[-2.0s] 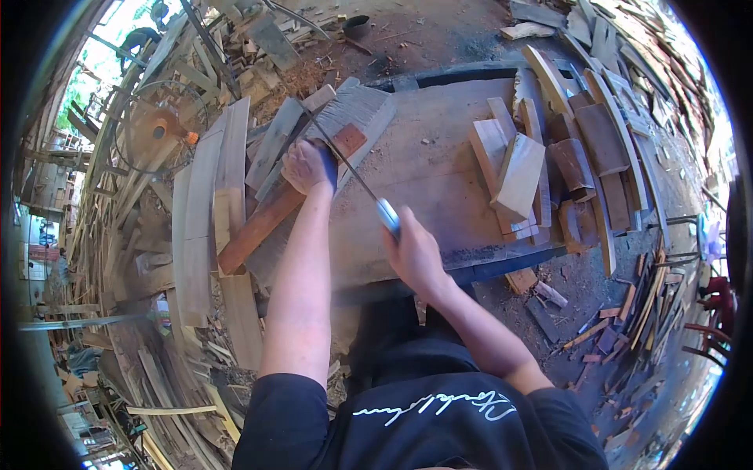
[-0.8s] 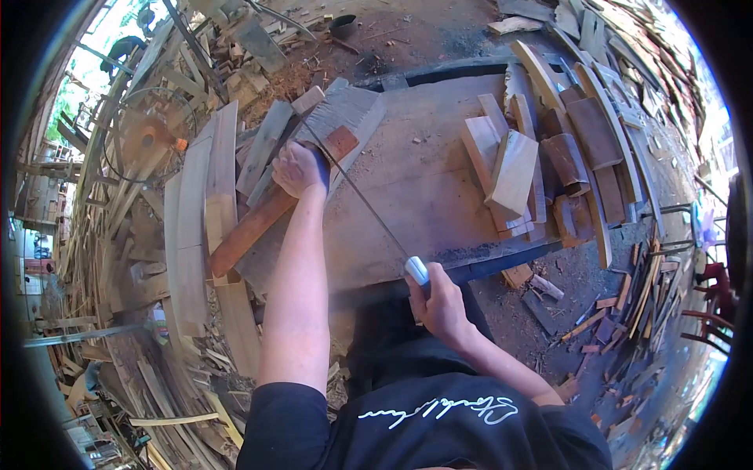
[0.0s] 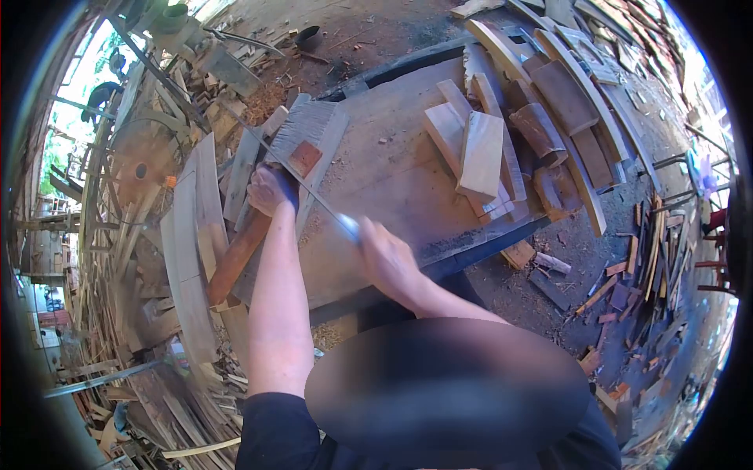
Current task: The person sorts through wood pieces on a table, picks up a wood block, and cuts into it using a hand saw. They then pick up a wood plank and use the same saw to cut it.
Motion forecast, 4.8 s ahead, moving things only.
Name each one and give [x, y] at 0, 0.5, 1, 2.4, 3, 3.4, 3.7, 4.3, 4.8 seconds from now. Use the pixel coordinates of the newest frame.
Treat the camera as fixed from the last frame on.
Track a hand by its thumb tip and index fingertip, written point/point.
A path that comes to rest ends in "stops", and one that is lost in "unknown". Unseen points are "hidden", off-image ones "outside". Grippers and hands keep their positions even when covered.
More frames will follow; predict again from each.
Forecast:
hand saw with light blue handle: [306, 186] [322, 199] [335, 212] [330, 202] [316, 188] [294, 172] [291, 175] [300, 178] [301, 180]
left hand: [266, 167]/[266, 173] [269, 168]/[271, 173] [268, 169]/[266, 171] [269, 171]/[270, 172] [267, 167]/[268, 171] [278, 169]/[264, 164] [289, 179]/[272, 168] stops
right hand: [353, 246]/[361, 228] [371, 260]/[378, 242] [385, 272]/[395, 261] [375, 253]/[387, 241] [366, 240]/[375, 227] [326, 207]/[337, 196] [327, 209]/[338, 199] [337, 221]/[344, 207] [343, 222]/[351, 206]

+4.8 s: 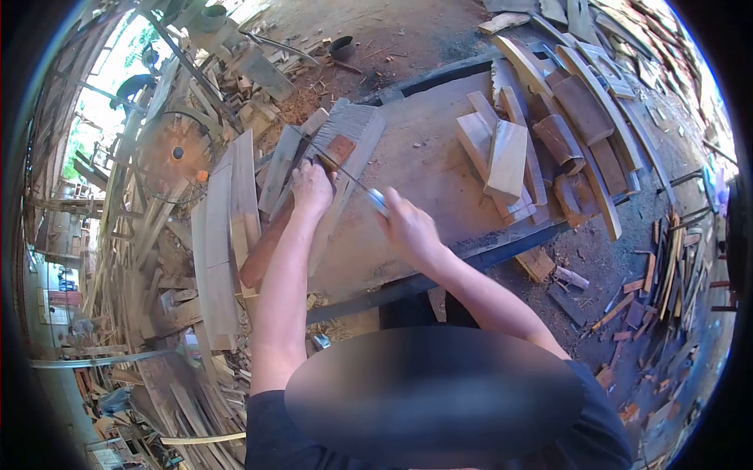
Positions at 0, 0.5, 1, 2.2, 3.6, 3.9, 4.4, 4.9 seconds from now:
hand saw with light blue handle: [344, 172] [349, 175] [391, 216] [368, 210] [338, 178] [338, 177] [339, 173] [345, 178]
left hand: [331, 175]/[317, 165] [332, 174]/[317, 163] [333, 171]/[315, 161] [308, 164]/[311, 168] [308, 159]/[309, 167] [305, 161]/[307, 169] stops
right hand: [379, 213]/[388, 199] [388, 219]/[399, 212] [444, 279]/[460, 276] [415, 272]/[428, 263] [368, 214]/[378, 204] [374, 220]/[382, 208] [375, 215]/[386, 204] [387, 227]/[398, 217]

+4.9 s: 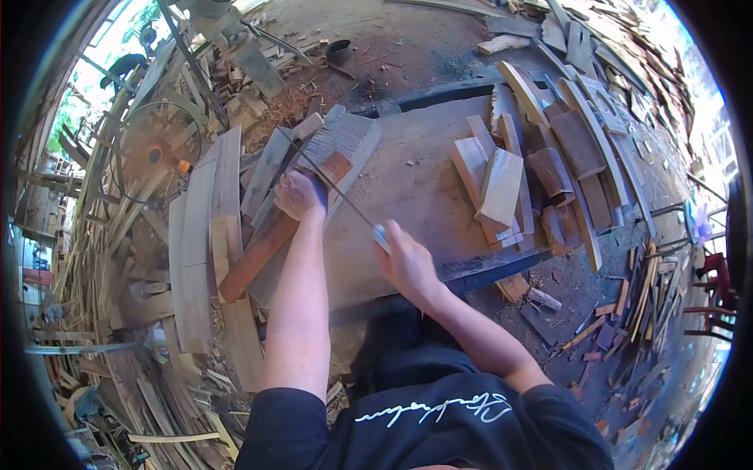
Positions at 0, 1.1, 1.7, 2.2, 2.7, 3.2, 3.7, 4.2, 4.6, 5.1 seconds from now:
hand saw with light blue handle: [340, 193] [350, 203] [325, 184] [332, 187] [340, 197] [345, 201] [351, 210] [324, 183] [331, 196] [342, 206]
right hand: [378, 247]/[390, 237] [389, 258]/[401, 249] [350, 221]/[362, 210] [358, 231]/[371, 221] [373, 246]/[384, 237] [385, 259]/[397, 249] [382, 258]/[395, 250] [351, 224]/[364, 213] [362, 241]/[375, 230] [376, 253]/[387, 243]

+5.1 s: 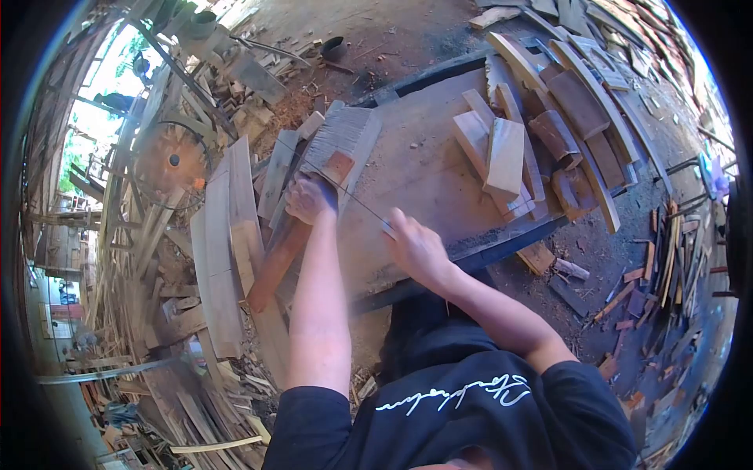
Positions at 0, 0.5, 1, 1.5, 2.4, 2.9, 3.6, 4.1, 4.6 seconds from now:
hand saw with light blue handle: [348, 195] [364, 205] [372, 210] [377, 213] [371, 209] [359, 200] [350, 192] [346, 159] [424, 185]
left hand: [305, 175]/[301, 179] [307, 174]/[303, 180] [309, 176]/[304, 182] [307, 175]/[304, 179] [308, 171]/[305, 178] [306, 173]/[304, 178] [309, 171]/[309, 176] [307, 168]/[307, 177] [339, 192]/[316, 180]
right hand: [387, 237]/[397, 225] [403, 244]/[411, 236] [419, 248]/[420, 241] [417, 258]/[426, 247] [413, 254]/[422, 242] [400, 243]/[410, 232] [373, 225]/[384, 214] [390, 224]/[405, 217] [475, 274]/[489, 270]

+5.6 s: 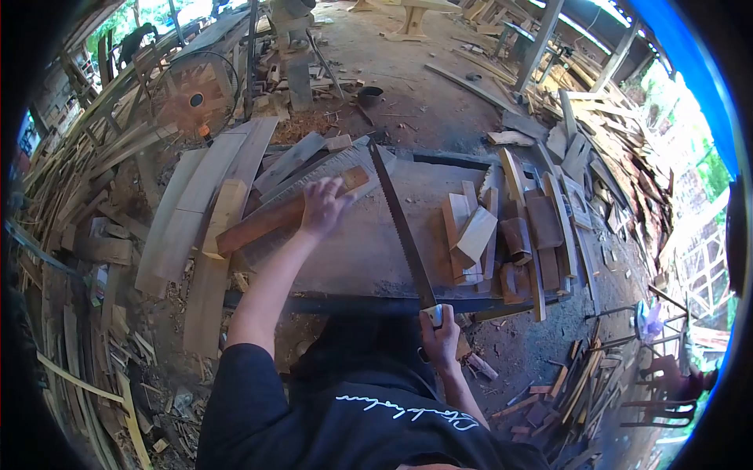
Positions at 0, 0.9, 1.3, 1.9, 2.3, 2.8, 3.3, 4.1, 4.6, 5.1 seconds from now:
hand saw with light blue handle: [404, 230] [406, 232] [391, 219] [352, 202] [347, 193] [345, 191] [339, 184] [340, 188] [346, 206] [353, 204]
left hand: [350, 202]/[350, 187] [341, 204]/[339, 185] [334, 188]/[332, 181] [320, 167]/[318, 169] [317, 169]/[317, 172] [320, 167]/[319, 168] [323, 168]/[321, 165] [323, 168]/[321, 167] [320, 173]/[320, 170] [313, 177]/[310, 176]
right hand: [423, 314]/[433, 313] [424, 317]/[434, 316] [410, 302]/[422, 298] [377, 263]/[389, 257] [362, 239]/[372, 232] [365, 252]/[379, 251] [362, 251]/[378, 250] [357, 260]/[373, 259] [360, 271]/[369, 261] [374, 268]/[386, 253]

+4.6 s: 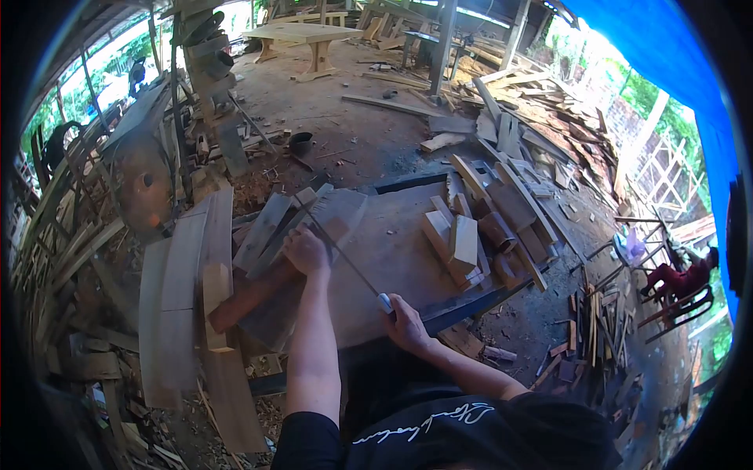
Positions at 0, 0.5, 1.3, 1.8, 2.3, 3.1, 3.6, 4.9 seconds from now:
hand saw with light blue handle: [346, 257] [353, 253] [363, 270] [345, 246] [350, 246] [344, 237] stops
left hand: [303, 233]/[301, 230] [298, 239]/[294, 239] [294, 238]/[291, 249] [288, 241]/[281, 244] [298, 232]/[292, 241] stops
right hand: [381, 313]/[387, 300] [394, 305]/[398, 287] [399, 316]/[398, 292] [376, 286]/[375, 272] [382, 283]/[378, 275] [379, 274]/[375, 268] [374, 266]/[371, 260] [380, 275]/[377, 271]

